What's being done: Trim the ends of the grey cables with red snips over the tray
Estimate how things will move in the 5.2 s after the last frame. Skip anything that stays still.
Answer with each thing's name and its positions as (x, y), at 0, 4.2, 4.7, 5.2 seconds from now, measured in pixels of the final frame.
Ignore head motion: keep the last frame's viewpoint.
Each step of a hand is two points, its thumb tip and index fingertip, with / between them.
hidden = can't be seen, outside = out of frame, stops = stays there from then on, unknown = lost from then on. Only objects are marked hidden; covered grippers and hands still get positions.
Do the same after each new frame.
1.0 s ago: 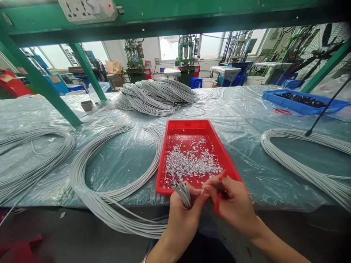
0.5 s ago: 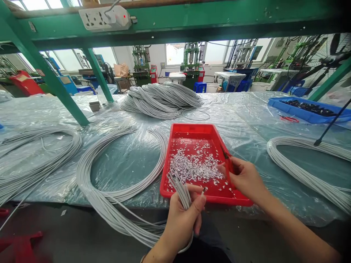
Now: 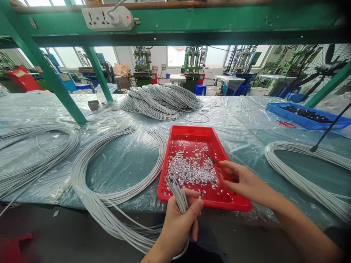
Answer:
red-handled snips: (224, 171) hidden (237, 212) (217, 171)
left hand: (202, 195)/(199, 197) (212, 221)/(213, 238) (221, 234)/(203, 231) (201, 197)/(200, 197)

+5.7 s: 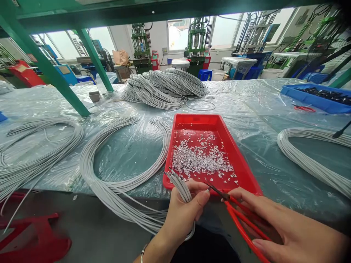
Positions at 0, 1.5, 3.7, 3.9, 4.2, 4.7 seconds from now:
red-handled snips: (236, 210) (237, 217) hidden hidden (244, 231) (245, 231)
bundle of grey cables: (120, 205) (121, 203) (115, 214) (116, 212) stops
left hand: (210, 188)/(207, 189) (216, 192)/(211, 193) (218, 208)/(206, 211) (221, 210)/(207, 212) (221, 210)/(207, 213) (224, 209)/(209, 214)
right hand: (244, 236)/(219, 194) outside/(225, 197) unknown

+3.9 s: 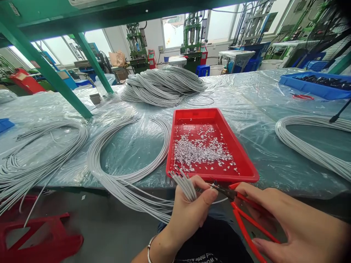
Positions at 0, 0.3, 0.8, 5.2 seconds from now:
red-handled snips: hidden (241, 208) (243, 207) (257, 176)
left hand: (218, 187)/(207, 193) (218, 186)/(207, 193) (221, 186)/(208, 194) (228, 185)/(227, 192)

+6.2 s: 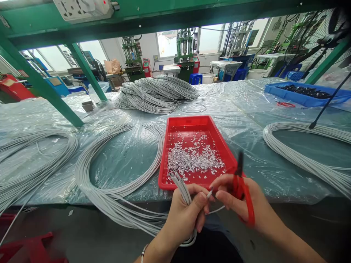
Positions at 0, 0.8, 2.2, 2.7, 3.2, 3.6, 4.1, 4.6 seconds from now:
red-handled snips: (245, 193) (243, 200) (230, 178) (226, 171) (222, 166) (230, 197) (230, 198) (249, 170)
bundle of grey cables: (116, 212) (114, 213) (106, 210) (103, 207) (109, 208) (108, 209) stops
left hand: (209, 191)/(211, 203) (214, 192)/(212, 204) (202, 180)/(207, 192) (206, 183)/(207, 182) (201, 177)/(204, 176) (199, 183)/(204, 181) (200, 183)/(205, 181) (202, 193)/(220, 198)

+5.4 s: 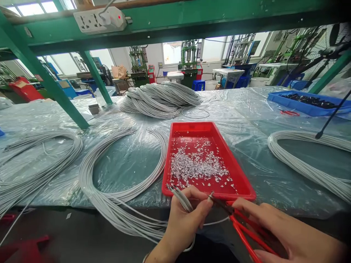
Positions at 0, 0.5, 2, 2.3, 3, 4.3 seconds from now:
red-handled snips: (239, 221) (244, 224) (243, 172) (215, 161) (224, 206) (253, 193)
bundle of grey cables: (116, 217) (117, 214) (110, 225) (105, 228) (113, 224) (117, 224)
left hand: (212, 197)/(207, 204) (218, 201)/(213, 207) (214, 206)/(205, 206) (202, 192)/(201, 185) (205, 195)/(203, 193) (196, 192)/(208, 181)
right hand: (244, 245)/(223, 202) (250, 254)/(231, 229) (218, 170)/(228, 184) (206, 164)/(214, 170) (234, 234)/(218, 186) (258, 206)/(229, 177)

